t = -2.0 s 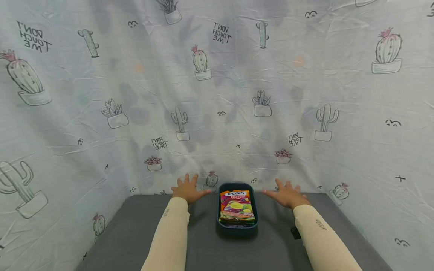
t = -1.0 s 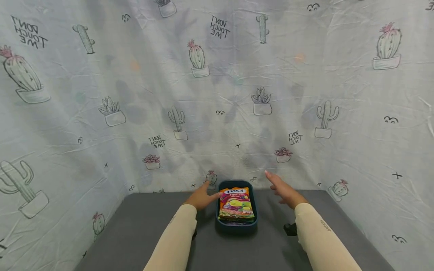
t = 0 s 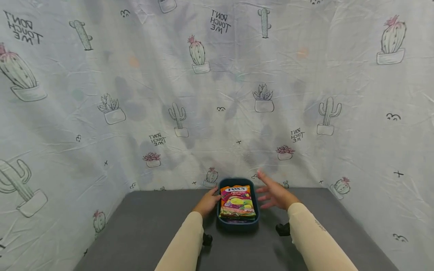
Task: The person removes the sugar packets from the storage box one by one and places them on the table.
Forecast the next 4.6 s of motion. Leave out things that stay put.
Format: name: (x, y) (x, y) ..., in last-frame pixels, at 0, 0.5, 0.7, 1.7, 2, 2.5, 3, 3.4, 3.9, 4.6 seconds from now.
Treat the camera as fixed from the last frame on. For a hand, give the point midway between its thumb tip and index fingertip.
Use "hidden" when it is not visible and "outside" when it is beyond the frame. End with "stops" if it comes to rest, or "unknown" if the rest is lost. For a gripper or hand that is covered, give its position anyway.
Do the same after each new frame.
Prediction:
orange Fox's candy packet: (237, 201) (237, 201) (237, 201) (236, 199) (236, 198) (237, 195) (239, 193) (242, 192) (262, 190) (279, 193)
right hand: (257, 175) (256, 176) (254, 175) (238, 192) (238, 194) (242, 192) (244, 190) (247, 188) (268, 186) (286, 188)

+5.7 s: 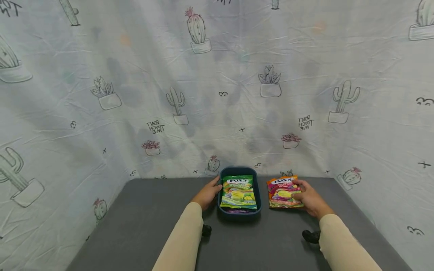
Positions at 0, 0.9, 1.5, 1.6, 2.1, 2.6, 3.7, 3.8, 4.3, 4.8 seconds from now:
right hand: (292, 187) (297, 189) (304, 187) (303, 186) (293, 178) (278, 173) (249, 174) (247, 174) (239, 178) (241, 179)

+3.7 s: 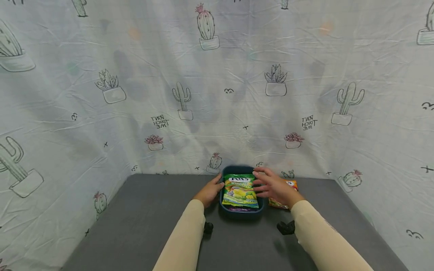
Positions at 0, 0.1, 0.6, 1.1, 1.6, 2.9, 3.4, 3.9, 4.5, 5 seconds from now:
right hand: (254, 172) (251, 173) (244, 176) (245, 177) (239, 180) (242, 181) (243, 180) (245, 179) stops

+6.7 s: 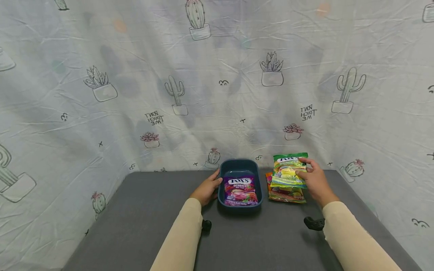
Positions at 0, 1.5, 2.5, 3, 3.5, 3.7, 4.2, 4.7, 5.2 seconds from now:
green Fox's candy packet: (290, 171) (318, 185) (316, 186) (320, 188) stops
right hand: (297, 164) (324, 179) (326, 183) (329, 184) (325, 176) (317, 173) (298, 167) (284, 164) (267, 163)

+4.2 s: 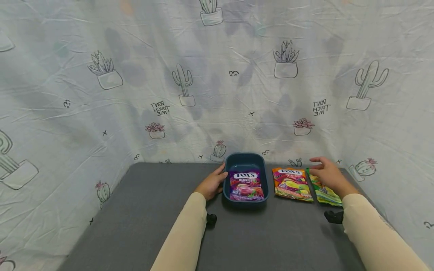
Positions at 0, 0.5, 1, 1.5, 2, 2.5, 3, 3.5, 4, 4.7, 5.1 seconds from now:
right hand: (308, 164) (294, 160) (276, 158) (263, 158) (249, 165) (246, 170) (248, 171) (248, 169) (240, 175) stops

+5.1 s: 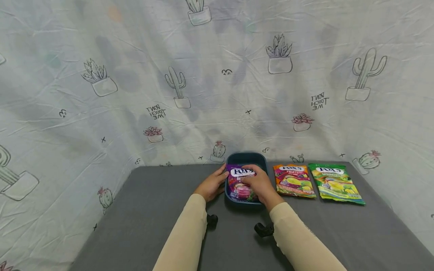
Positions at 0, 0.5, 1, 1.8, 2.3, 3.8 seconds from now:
purple Fox's candy packet: (243, 182) (244, 178) (255, 169) (281, 171) (293, 177) (306, 218)
right hand: (240, 172) (244, 168) (257, 157) (285, 156) (297, 162) (304, 203)

